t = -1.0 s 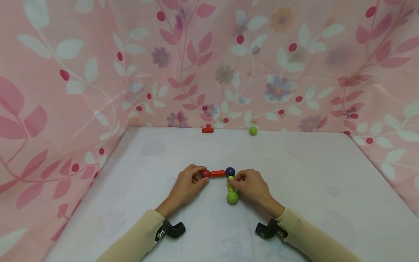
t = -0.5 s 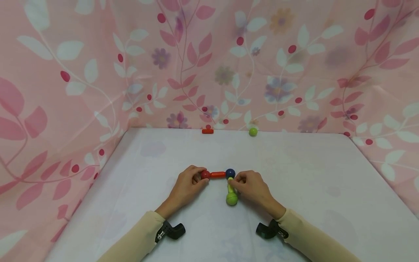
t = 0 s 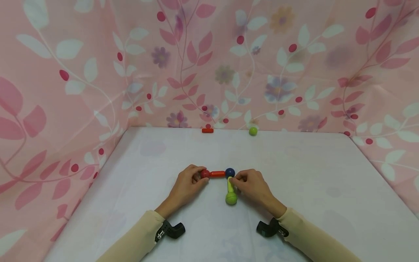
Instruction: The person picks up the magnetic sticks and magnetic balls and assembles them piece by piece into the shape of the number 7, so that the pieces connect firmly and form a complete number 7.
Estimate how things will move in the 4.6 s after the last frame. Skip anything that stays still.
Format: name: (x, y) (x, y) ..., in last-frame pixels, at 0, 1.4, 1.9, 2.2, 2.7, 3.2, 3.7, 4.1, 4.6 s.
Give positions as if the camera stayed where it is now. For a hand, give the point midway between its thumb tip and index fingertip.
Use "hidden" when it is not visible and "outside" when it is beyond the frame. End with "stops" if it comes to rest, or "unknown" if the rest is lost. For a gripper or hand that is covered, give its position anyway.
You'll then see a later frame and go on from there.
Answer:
right hand: (231, 184) (240, 164) (232, 147) (226, 141) (215, 133) (209, 130) (206, 130) (206, 135) (208, 139)

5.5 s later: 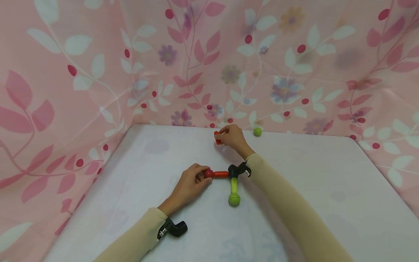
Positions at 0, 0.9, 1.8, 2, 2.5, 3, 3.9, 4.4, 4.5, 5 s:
red magnetic stick: (217, 138) (223, 142) (228, 142) (228, 143) (230, 148) (232, 152) (239, 165) (240, 172) (240, 174) (240, 188)
right hand: (215, 135) (220, 141) (224, 142) (225, 143) (227, 148) (229, 152) (237, 166) (238, 174) (238, 176) (238, 190)

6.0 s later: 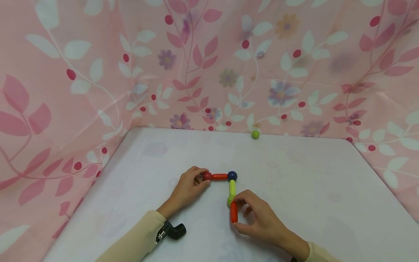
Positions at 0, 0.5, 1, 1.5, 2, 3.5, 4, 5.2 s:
L-shaped magnetic stick and ball assembly: (232, 180) (232, 180) (231, 180) (231, 178) (231, 177) (232, 168) stops
red magnetic stick: (234, 213) (233, 216) (233, 217) (233, 216) (233, 214) (233, 198) stops
right hand: (231, 214) (230, 218) (230, 218) (231, 218) (231, 216) (232, 198) (230, 202) (255, 140)

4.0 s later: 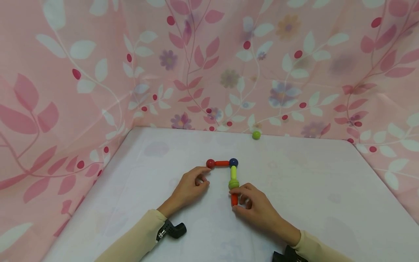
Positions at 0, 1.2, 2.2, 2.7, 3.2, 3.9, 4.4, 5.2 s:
green magnetic ball: (257, 135) (257, 135) (255, 135) (256, 136) (257, 139) (257, 141) (255, 144) (247, 151)
right hand: (230, 202) (255, 141) (256, 134) (257, 136) (255, 139) (257, 140) (255, 143) (246, 151)

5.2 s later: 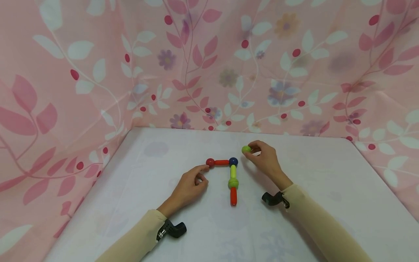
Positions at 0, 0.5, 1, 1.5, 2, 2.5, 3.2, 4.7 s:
green magnetic ball: (246, 150) (243, 157) (243, 163) (243, 171) (241, 179) (240, 190) (236, 202) (234, 210)
right hand: (246, 150) (243, 158) (242, 164) (242, 173) (241, 181) (240, 192) (237, 205) (234, 212)

